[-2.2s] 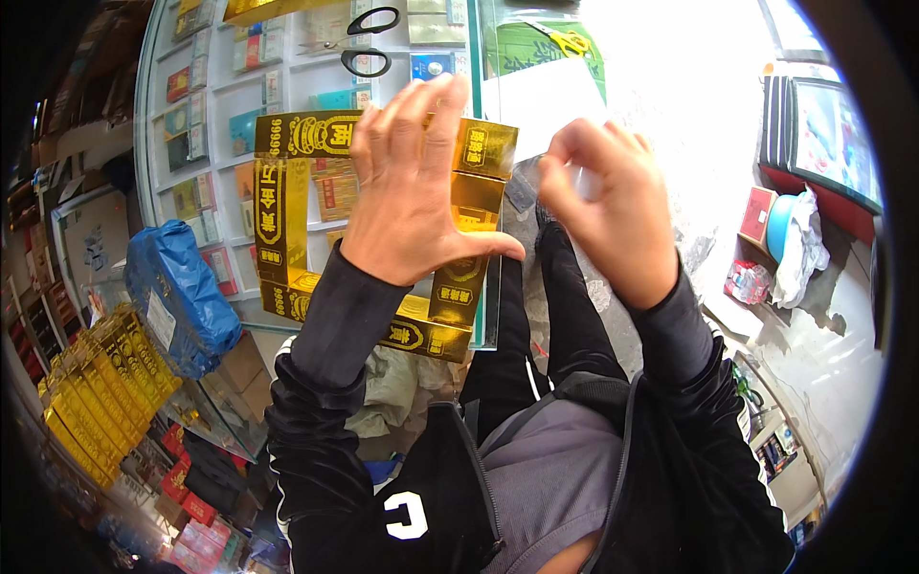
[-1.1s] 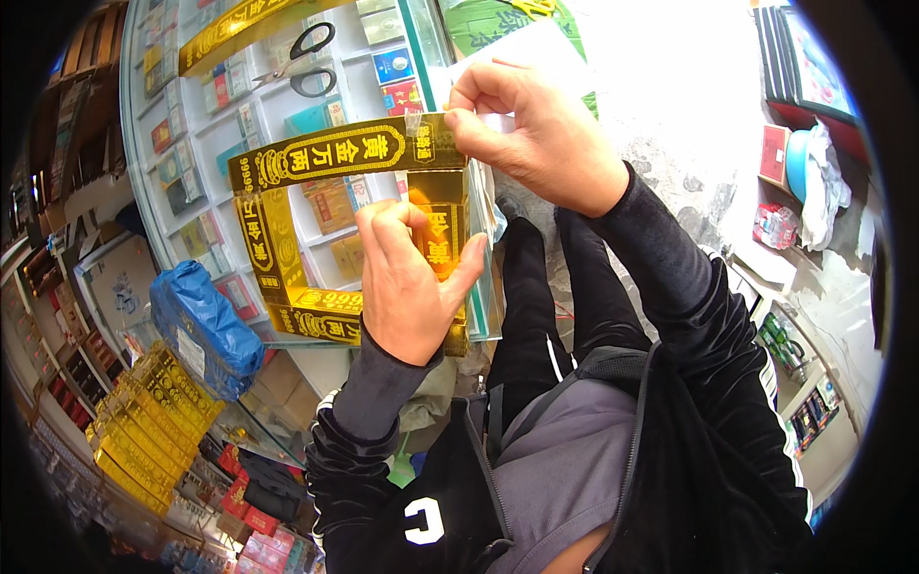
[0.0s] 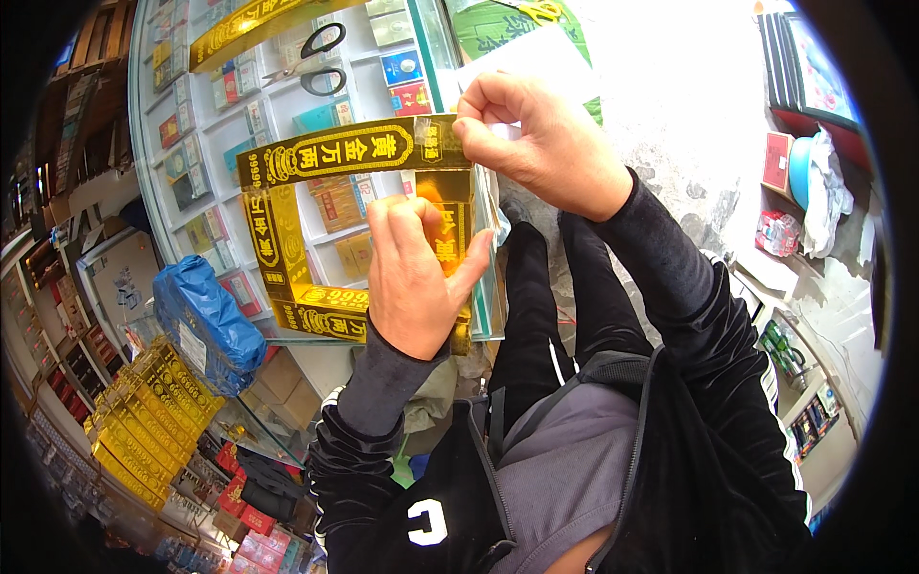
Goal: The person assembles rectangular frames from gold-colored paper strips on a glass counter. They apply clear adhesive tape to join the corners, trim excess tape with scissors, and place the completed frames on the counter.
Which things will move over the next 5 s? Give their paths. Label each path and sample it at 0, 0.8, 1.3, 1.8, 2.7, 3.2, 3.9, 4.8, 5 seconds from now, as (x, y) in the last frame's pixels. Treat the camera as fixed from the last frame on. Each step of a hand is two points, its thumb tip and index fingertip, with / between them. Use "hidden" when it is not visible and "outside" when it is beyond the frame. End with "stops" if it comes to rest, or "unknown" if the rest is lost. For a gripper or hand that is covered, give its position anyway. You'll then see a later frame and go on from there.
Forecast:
roll of clear tape: (505, 131) (506, 133) (499, 155) (489, 161) (485, 165) hidden hidden (504, 163) (494, 159)
left hand: (481, 236)/(428, 213) (484, 224)/(427, 211) (489, 211)/(385, 128) (490, 215)/(412, 169) (488, 217)/(421, 163) (488, 204)/(419, 165) (482, 194)/(384, 129) (474, 189)/(441, 108) (470, 193)/(439, 110)
right hand: (458, 131)/(471, 126) (459, 136)/(471, 131) (467, 153)/(481, 146) (463, 154)/(480, 147) (460, 154)/(471, 143) (458, 152)/(480, 96) (417, 152)/(472, 97) (500, 164)/(494, 119) (488, 162)/(496, 129)

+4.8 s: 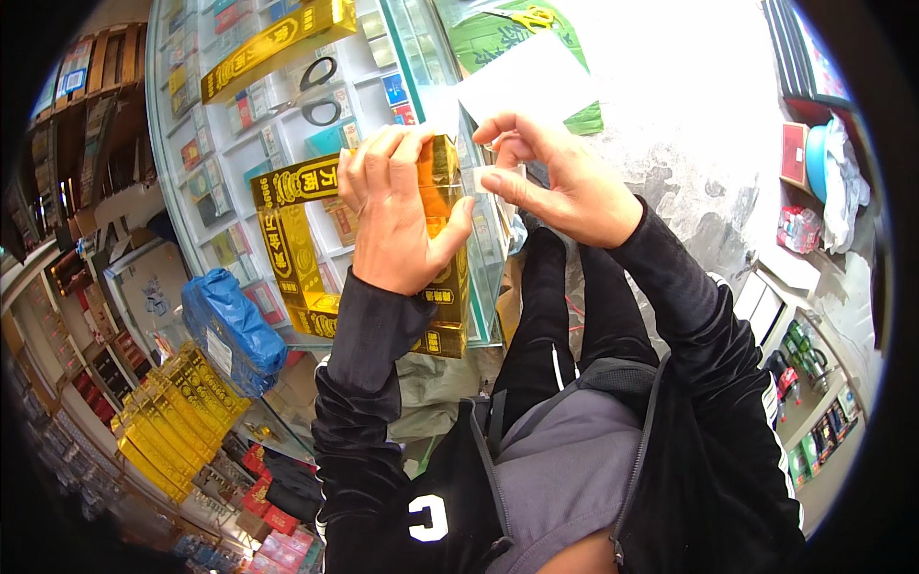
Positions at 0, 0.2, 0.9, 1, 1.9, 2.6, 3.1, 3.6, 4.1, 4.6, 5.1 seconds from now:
gold paper rectangular frame: (362, 247) (371, 240) (414, 225) (416, 226) (412, 226) (361, 286) (347, 384) (393, 322) (378, 322) (367, 321) (365, 321)
roll of clear tape: (488, 179) (484, 174) (496, 177) (496, 179) (491, 176) (494, 183) (181, 334) (305, 280) (313, 286) (329, 279) (343, 274)
left hand: (466, 204)/(427, 131) (463, 208)/(425, 133) (477, 209)/(448, 133) (476, 209)/(447, 134) (484, 207)/(444, 135) (457, 205)/(421, 132) (237, 293)/(231, 252) (351, 269)/(284, 222) (368, 264)/(321, 217) (361, 272)/(318, 226) (355, 278)/(318, 231)
right hand: (484, 181)/(478, 138) (476, 178)/(484, 145) (481, 180)/(477, 161) (480, 184)/(475, 162) (468, 191)/(442, 164) (465, 196)/(456, 169) (200, 334)/(195, 277) (323, 275)/(310, 254) (347, 270)/(320, 259) (363, 243)/(329, 270) (375, 248)/(346, 267)

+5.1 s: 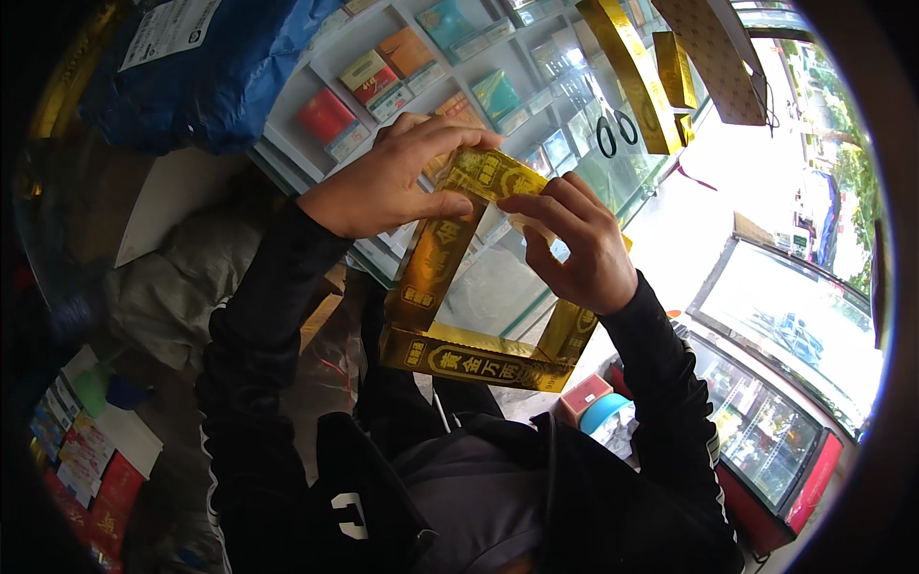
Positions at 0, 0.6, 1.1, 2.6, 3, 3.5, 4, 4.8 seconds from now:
gold paper rectangular frame: (498, 273) (498, 274) (505, 274) (504, 180) stops
roll of clear tape: (528, 222) hidden hidden (440, 205) (429, 202) (413, 199) (386, 201) (398, 199)
black-handled scissors: (606, 122) (606, 122) (606, 122) (611, 110) (650, 171) (484, 273) (465, 250) (458, 251)
left hand: (470, 212)/(490, 142) (470, 213)/(492, 144) (478, 190)/(487, 145) (400, 192)/(393, 154) (433, 200)/(423, 184) (411, 209)/(408, 182) (396, 216)/(390, 185) (398, 209)/(392, 179)
right hand: (535, 231)/(509, 211) (520, 238)/(504, 212) (515, 240)/(499, 202) (614, 130)/(620, 125) (644, 189)/(650, 180) (482, 304)/(523, 269) (466, 279)/(503, 247) (470, 261)/(483, 231)

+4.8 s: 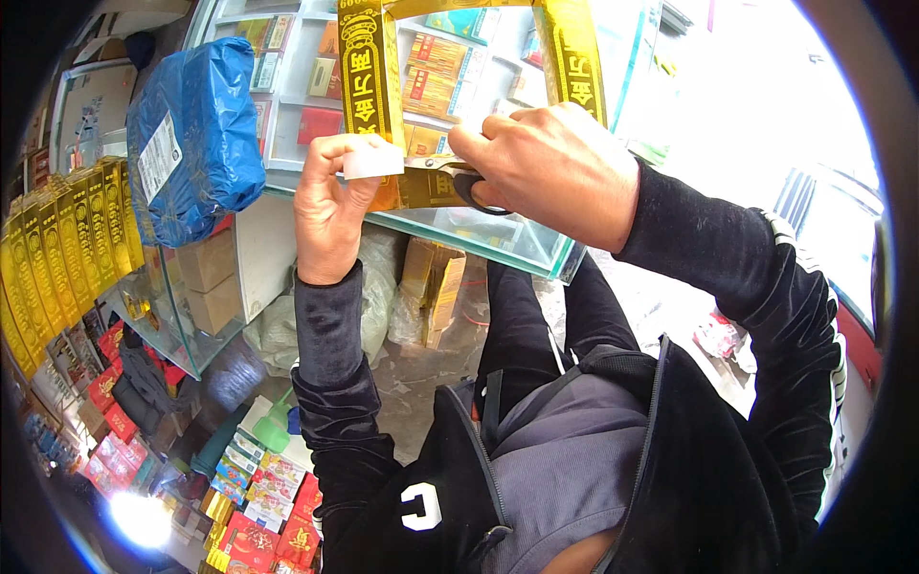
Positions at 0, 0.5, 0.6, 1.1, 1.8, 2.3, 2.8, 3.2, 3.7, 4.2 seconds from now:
gold paper rectangular frame: (471, 93) (471, 93) (471, 93) (473, 81) (483, 104) (483, 104) (483, 104) (483, 104) (483, 104) (464, 138)
roll of clear tape: (373, 162) (339, 174) (322, 184) (360, 251) (355, 252) (524, 215) (690, 195) (700, 198) (657, 145) (514, 29)
black-handled scissors: (459, 175) (558, 20) outside stops
left hand: (374, 171)/(362, 150) (340, 149)/(347, 142) (322, 157)/(335, 148) (352, 220)/(367, 192) (350, 226)/(348, 191) (520, 281)/(442, 153) (566, 223)/(593, 190) (579, 213)/(570, 190) (526, 266)/(486, 177) (565, 201)/(519, 156)
right hand: (490, 178)/(483, 142) (547, 58)/(569, 29) (585, 5)/outside (562, 57)/(555, 36) (546, 145)/(489, 87) (547, 214)/(527, 190) (700, 236)/(725, 164) (702, 248)/(730, 196) (672, 161)/(665, 97) (528, 27)/outside

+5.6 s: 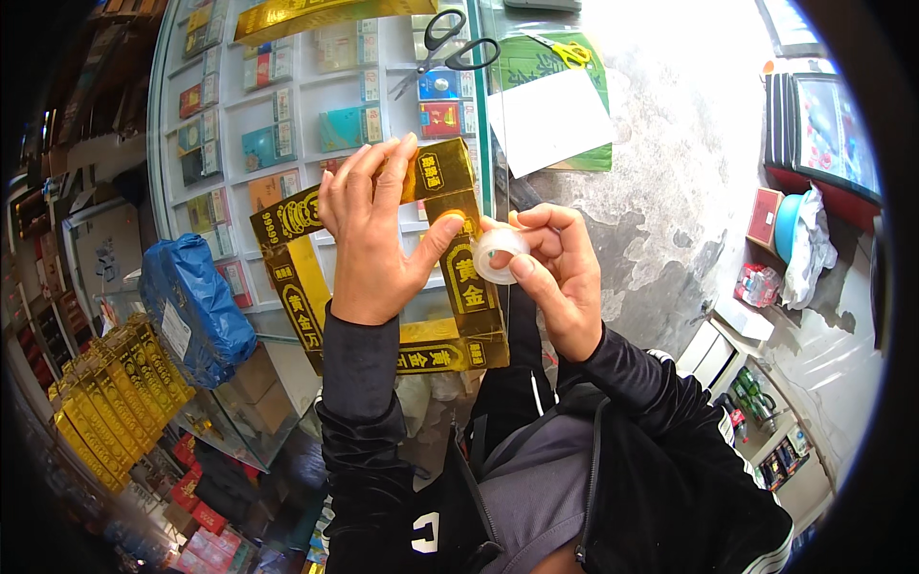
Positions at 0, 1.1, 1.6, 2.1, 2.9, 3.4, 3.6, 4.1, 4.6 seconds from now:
gold paper rectangular frame: (385, 264) (374, 274) (370, 274) (368, 276) (380, 271) stops
roll of clear tape: (500, 255) (474, 197) (464, 192) (450, 192) (524, 193) (511, 233) (518, 276) (557, 266) (547, 230)
left hand: (462, 222)/(409, 142) (476, 218)/(421, 140) (482, 213)/(419, 153) (484, 218)/(420, 170) (490, 238)/(453, 168) (484, 257)/(471, 250) (472, 279)/(477, 277) (508, 281)/(481, 264) (496, 246)/(401, 140)
right hand: (515, 259)/(518, 216) (489, 215)/(456, 186) (480, 209)/(445, 182) (453, 214)/(430, 182) (526, 159)/(507, 166) (530, 255)/(529, 191) (521, 318)/(509, 278) (530, 266)/(532, 246) (519, 241)/(521, 227)

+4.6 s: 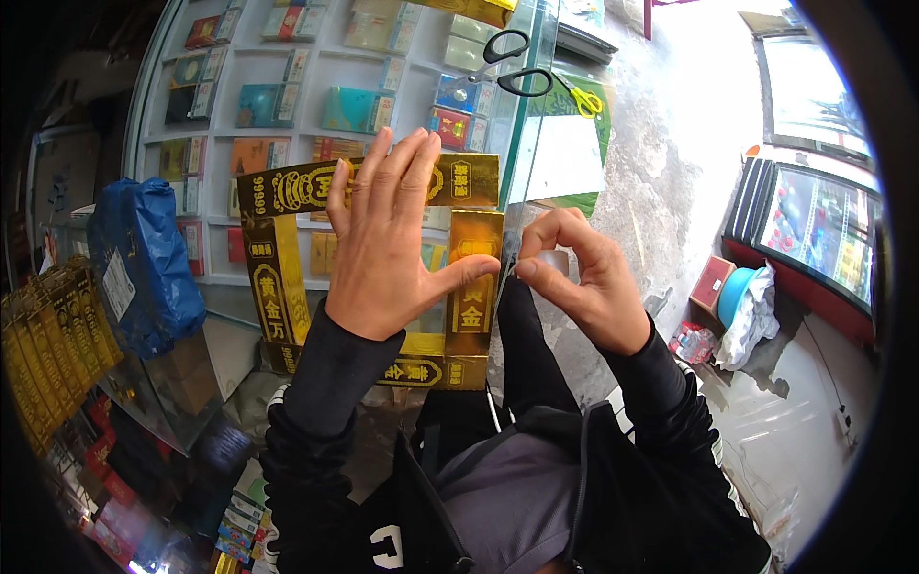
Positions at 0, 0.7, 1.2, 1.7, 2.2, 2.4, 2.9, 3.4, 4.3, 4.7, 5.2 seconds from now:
gold paper rectangular frame: (370, 270) (369, 267) (369, 268) (373, 270) (367, 269) (366, 269) (368, 270) (368, 270) (368, 272) (363, 250) (358, 243)
roll of clear tape: (553, 265) (541, 277) (543, 269) (520, 212) (514, 204) (511, 202) (509, 203) (531, 219) (512, 223) (495, 204) (477, 186)
left hand: (495, 270)/(432, 140) (476, 246)/(442, 147) (473, 244)/(443, 146) (471, 240)/(448, 145) (477, 236)/(453, 144) (483, 238)/(451, 144) (479, 239)/(458, 158) (477, 243)/(456, 208) (478, 212)/(446, 163) (443, 184)/(443, 144) (462, 170)/(439, 140)
right hand: (525, 270)/(528, 258) (514, 285)/(518, 273) (516, 274)/(520, 264) (487, 217)/(501, 209) (483, 207)/(499, 203) (483, 205)/(501, 201) (486, 206)/(500, 161) (525, 235)/(522, 205) (523, 239)/(492, 209) (499, 221)/(469, 192) (482, 212)/(474, 160)

